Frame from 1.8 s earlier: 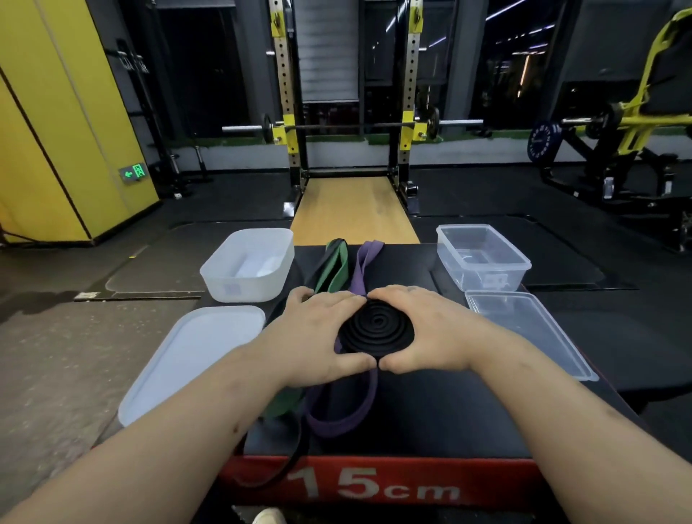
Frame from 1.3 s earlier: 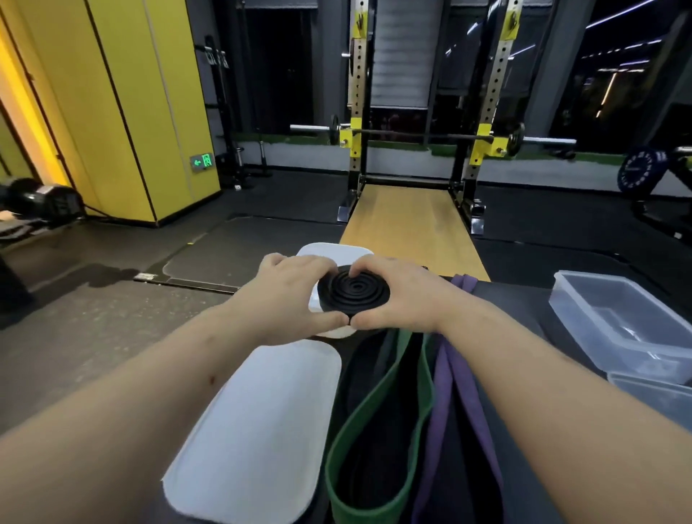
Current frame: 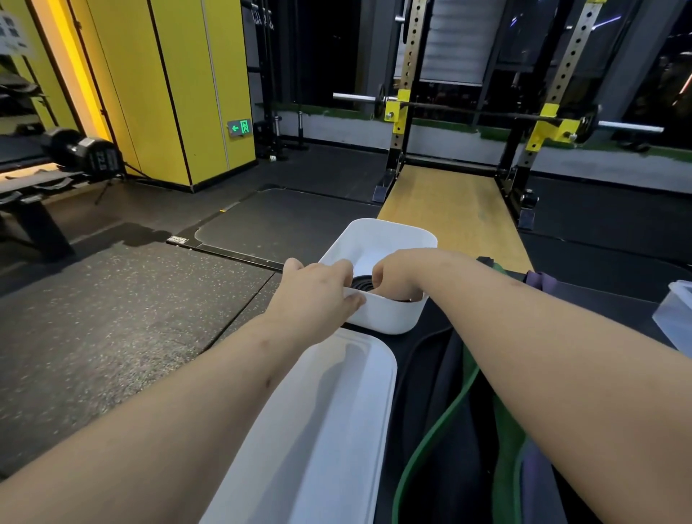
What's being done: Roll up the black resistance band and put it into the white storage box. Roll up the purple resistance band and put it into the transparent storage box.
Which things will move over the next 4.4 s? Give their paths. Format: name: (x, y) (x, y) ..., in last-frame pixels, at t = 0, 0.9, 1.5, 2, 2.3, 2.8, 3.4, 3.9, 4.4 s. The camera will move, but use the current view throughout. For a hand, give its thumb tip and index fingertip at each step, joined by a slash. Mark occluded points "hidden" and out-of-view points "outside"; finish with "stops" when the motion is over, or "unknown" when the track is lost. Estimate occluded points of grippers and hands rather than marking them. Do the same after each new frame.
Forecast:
rolled black resistance band: (364, 285) (383, 290) stops
purple resistance band: (538, 459) (538, 459) (538, 459) (573, 429) (561, 426) (627, 471) (633, 490) (617, 466) (597, 430)
left hand: (358, 285)/(341, 286) (372, 298)/(371, 290) (500, 426)/(478, 391) outside outside/(539, 511) outside outside outside outside
right hand: (366, 293)/(385, 293) (412, 285)/(399, 270) (630, 435)/(583, 352) outside outside outside outside outside (599, 330)/(584, 327)

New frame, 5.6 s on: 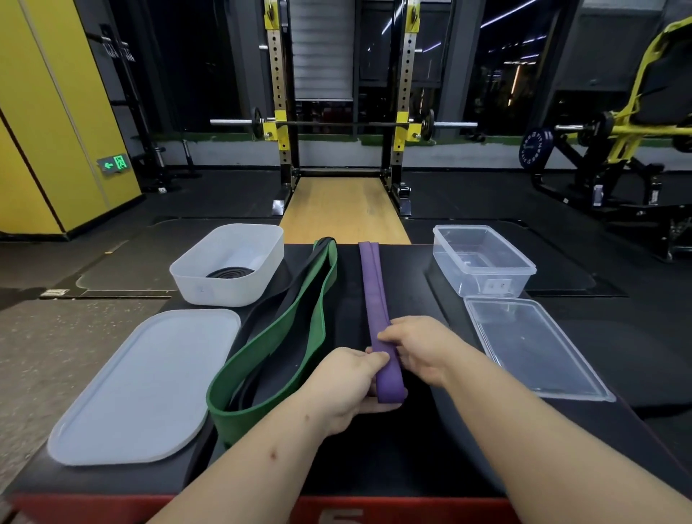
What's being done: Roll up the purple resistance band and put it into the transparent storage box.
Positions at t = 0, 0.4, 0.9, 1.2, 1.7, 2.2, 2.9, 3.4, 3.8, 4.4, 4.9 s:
purple resistance band: (377, 313) (381, 329) (382, 340) (382, 343) (381, 338) (382, 341) (381, 334) (381, 341) (380, 340) (379, 337) (379, 332)
left hand: (388, 354)/(398, 369) (385, 389)/(378, 379) (386, 413)/(382, 393) (390, 425)/(387, 420) (401, 447)/(396, 438) (401, 452)/(395, 443) (394, 418)/(390, 420) (387, 428)/(391, 437) (395, 434)/(387, 435) (395, 436)/(388, 424) (389, 421)/(387, 405)
right hand: (380, 340)/(375, 335) (392, 397)/(392, 371) (397, 410)/(394, 404) (400, 424)/(390, 426) (397, 444)/(388, 440) (391, 461)/(395, 443) (393, 418)/(391, 416) (399, 453)/(394, 429) (392, 430)/(393, 437) (391, 410)/(391, 420) (389, 424)/(384, 410)

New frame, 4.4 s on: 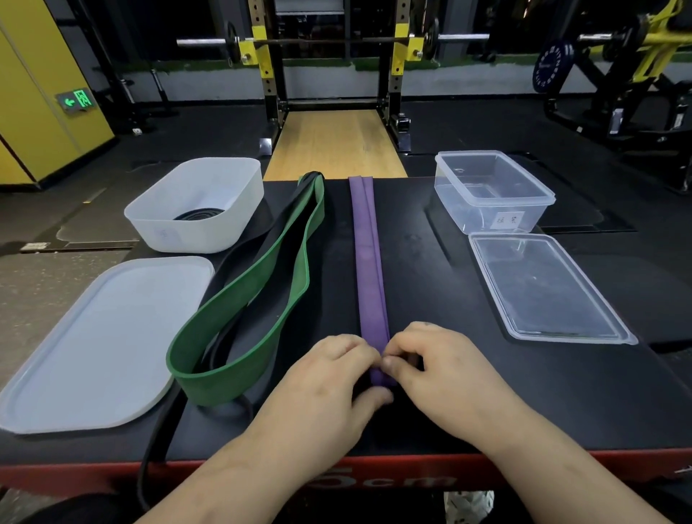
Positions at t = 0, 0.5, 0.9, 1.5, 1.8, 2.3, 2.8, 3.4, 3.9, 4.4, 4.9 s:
left hand: (387, 391)/(379, 377) (380, 373)/(379, 356) (377, 378)/(374, 366) (375, 370)/(375, 364) (380, 378)/(379, 346) (367, 361)/(370, 333) (378, 378)/(383, 340) (385, 370)/(387, 338) (384, 371)/(391, 339) (383, 377)/(388, 350) (386, 374)/(392, 347)
right hand: (383, 361)/(383, 372) (381, 376)/(375, 362) (381, 367)/(378, 369) (387, 382)/(376, 357) (384, 363)/(374, 349) (379, 365)/(371, 332) (384, 381)/(378, 355) (391, 376)/(384, 343) (400, 318)/(396, 303) (396, 318)/(382, 292) (390, 287)/(382, 274)

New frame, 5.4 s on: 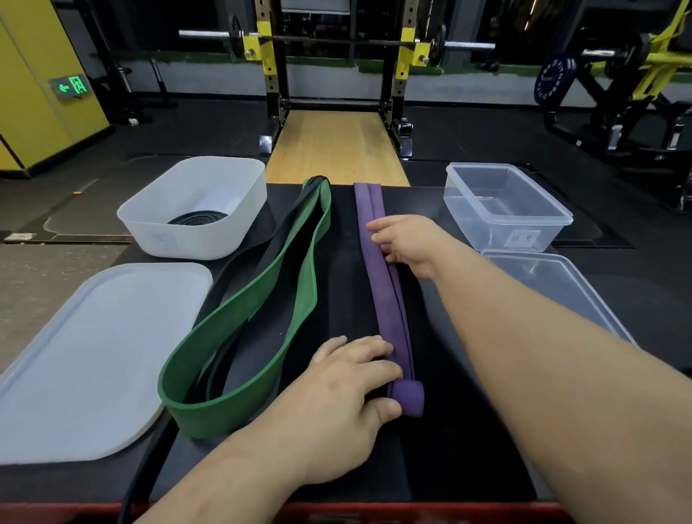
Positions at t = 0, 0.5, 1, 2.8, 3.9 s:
purple resistance band: (386, 296) (389, 295) (390, 298) (384, 272) (401, 323)
left hand: (404, 396)/(414, 366) (405, 395)/(411, 367) (405, 396)/(410, 369) (403, 301)/(385, 317) (402, 453)/(430, 412)
right hand: (378, 239)/(367, 228) (384, 231)/(379, 222) (369, 208)/(365, 206) (386, 203)/(383, 203) (436, 462)/(419, 431)

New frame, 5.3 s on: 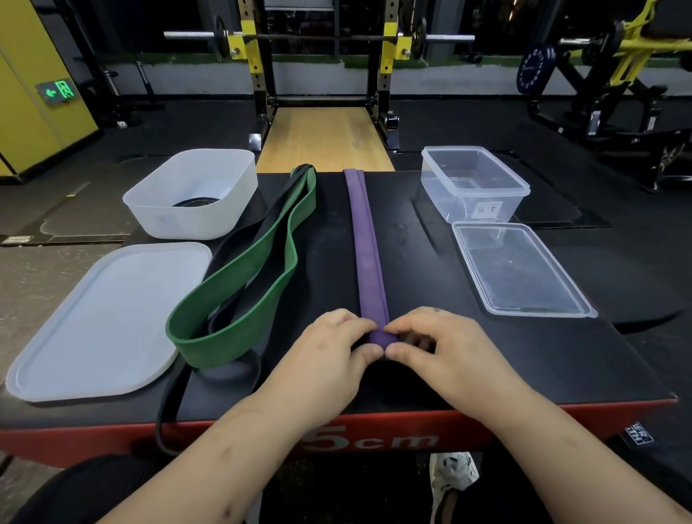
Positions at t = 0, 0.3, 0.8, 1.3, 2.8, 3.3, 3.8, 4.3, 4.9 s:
purple resistance band: (369, 263) (369, 257) (365, 249) (376, 263) (377, 259) (377, 256) (376, 253) (376, 263) (374, 255)
left hand: (383, 346)/(383, 319) (377, 330)/(377, 305) (380, 324)/(371, 284) (392, 354)/(386, 322) (396, 343)/(393, 307) (393, 334)/(384, 292) (389, 323)/(384, 280) (397, 349)/(387, 297) (393, 330)/(383, 287)
right hand: (387, 350)/(381, 334) (383, 346)/(378, 315) (382, 321)/(377, 294) (389, 362)/(385, 327) (398, 346)/(386, 321) (400, 336)/(391, 303) (393, 333)/(389, 282) (399, 357)/(390, 311) (396, 335)/(387, 296)

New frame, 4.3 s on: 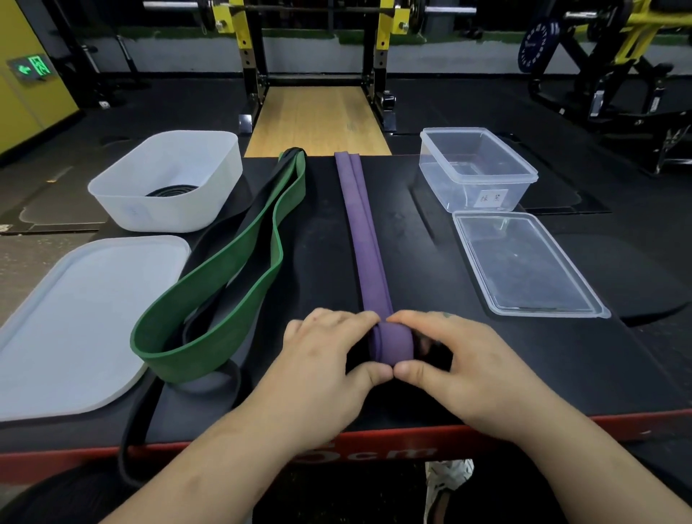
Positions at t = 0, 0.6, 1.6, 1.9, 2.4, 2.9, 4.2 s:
purple resistance band: (370, 261) (368, 252) (380, 269) (379, 262) (376, 253) (384, 271) (384, 261)
left hand: (393, 359)/(382, 299) (389, 338)/(378, 288) (402, 366)/(387, 298) (401, 354)/(385, 290) (391, 331)/(378, 274) (403, 370)/(390, 309) (406, 356)/(384, 275)
right hand: (395, 368)/(385, 315) (392, 342)/(383, 297) (411, 351)/(390, 317) (404, 343)/(394, 303) (395, 345)/(392, 282) (411, 380)/(397, 323) (406, 352)/(398, 287)

